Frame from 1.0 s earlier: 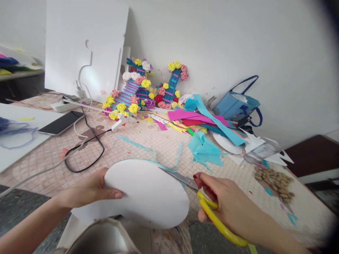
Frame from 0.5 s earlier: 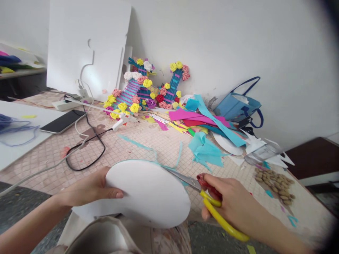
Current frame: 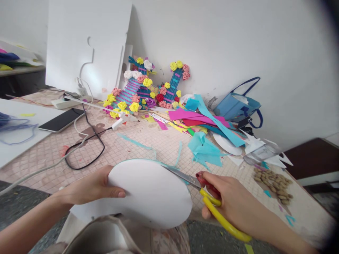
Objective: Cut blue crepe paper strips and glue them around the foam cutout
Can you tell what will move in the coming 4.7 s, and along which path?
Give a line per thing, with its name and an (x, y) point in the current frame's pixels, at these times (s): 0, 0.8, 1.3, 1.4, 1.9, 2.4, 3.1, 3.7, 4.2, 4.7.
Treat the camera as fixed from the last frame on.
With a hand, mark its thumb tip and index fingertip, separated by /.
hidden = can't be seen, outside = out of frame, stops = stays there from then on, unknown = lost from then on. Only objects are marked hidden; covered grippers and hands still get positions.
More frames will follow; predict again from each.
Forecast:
white foam cutout: (132, 198) (135, 201) (136, 203) (136, 203) (136, 204) (136, 206) (137, 206) (137, 208) (137, 209) (138, 211)
yellow-handled scissors: (206, 193) (207, 193) (209, 192) (209, 192) (209, 191) (213, 191) (212, 189) stops
left hand: (125, 196)/(133, 186) (127, 198)/(136, 191) (130, 199)/(135, 196) (131, 199)/(136, 196) (132, 200)/(139, 196) (134, 201)/(139, 197) (135, 201)/(141, 198) (136, 202)/(141, 198) (138, 203)/(145, 198) (142, 203)/(155, 186)
right hand: (207, 202)/(204, 195) (208, 198)/(206, 196) (212, 199)/(205, 189) (212, 199)/(204, 188) (208, 198)/(207, 189) (217, 197)/(212, 190) (211, 200)/(209, 185) (212, 200)/(210, 186) (210, 198)/(211, 182) (212, 198)/(211, 182)

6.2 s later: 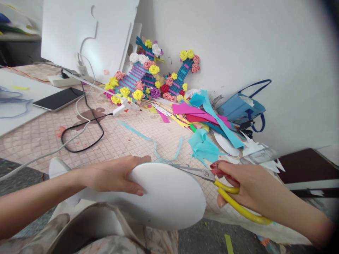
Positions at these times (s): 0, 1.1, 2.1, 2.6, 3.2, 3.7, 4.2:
white foam cutout: (139, 202) (139, 205) (137, 206) (131, 195) (129, 166) (138, 161) (143, 150)
yellow-handled scissors: (218, 183) (220, 184) (217, 183) (212, 160) (200, 144) (210, 144) (209, 136)
left hand: (144, 196)/(153, 177) (147, 197)/(151, 179) (149, 200)/(153, 184) (148, 188)/(150, 182) (159, 148)/(163, 146) (151, 139)/(155, 142) (143, 151)/(146, 147)
right hand: (217, 189)/(216, 177) (219, 191)/(216, 178) (217, 189)/(213, 177) (208, 164)/(210, 159) (191, 146)/(188, 150) (196, 147)/(193, 140) (201, 136)/(195, 136)

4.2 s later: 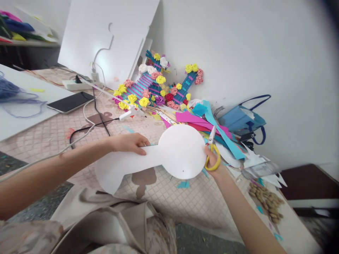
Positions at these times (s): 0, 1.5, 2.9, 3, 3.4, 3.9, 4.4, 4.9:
white foam cutout: (148, 157) (152, 144) (155, 143) stops
yellow-handled scissors: (211, 147) (240, 135) (226, 143) (224, 143) (212, 150) (225, 140) (203, 150) (186, 156)
thin blue crepe paper strip: (129, 130) (188, 144) (193, 147) (189, 148) (178, 142) (167, 144) stops
crumpled blue crepe paper piece: (205, 157) (205, 157) (205, 157) (205, 157) (207, 156) (214, 149) (214, 153) (214, 153)
left hand: (148, 158)/(151, 154) (152, 142)/(150, 139) (189, 145)/(186, 145) (183, 140)/(180, 139) (168, 128)/(164, 128) (163, 130)/(160, 129) (154, 133)/(159, 121) (144, 148)/(141, 140)
right hand: (204, 146)/(198, 146) (233, 136)/(237, 134) (216, 145)/(218, 145) (218, 145)/(221, 145) (208, 152)/(212, 147) (223, 141)/(225, 140) (198, 152)/(201, 150) (178, 163)/(180, 160)

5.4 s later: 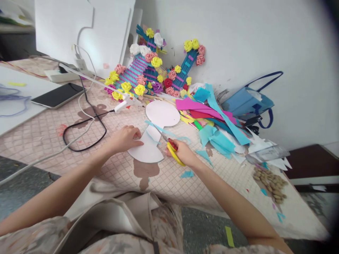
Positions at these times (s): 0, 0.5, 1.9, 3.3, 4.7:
yellow-handled scissors: (169, 145) (163, 143) (168, 138) (181, 166) (180, 163)
thin blue crepe paper strip: (167, 132) (167, 132) (157, 126) stops
left hand: (143, 143)/(139, 139) (142, 143)/(141, 138) (144, 134)/(138, 121) (137, 142)/(141, 138) (137, 143)/(143, 137)
right hand: (163, 152)/(168, 149) (159, 153)/(163, 147) (158, 149)/(166, 143) (180, 175)/(185, 176) (179, 173)/(186, 170)

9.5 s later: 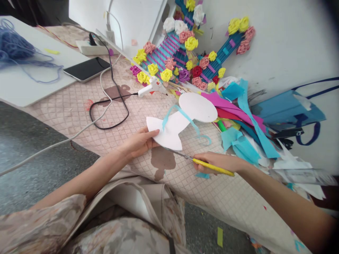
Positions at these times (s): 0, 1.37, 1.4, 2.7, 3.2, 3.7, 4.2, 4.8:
yellow-handled scissors: (197, 161) (196, 160) (195, 160) (194, 159) (193, 159) (204, 169) (220, 163) (229, 170)
right hand: (194, 171)/(202, 171) (193, 169)/(198, 170) (192, 168)/(198, 170) (191, 168)/(199, 169) (190, 169)/(198, 168) (202, 178)/(202, 167) (217, 167)/(219, 160) (228, 173)/(230, 166)

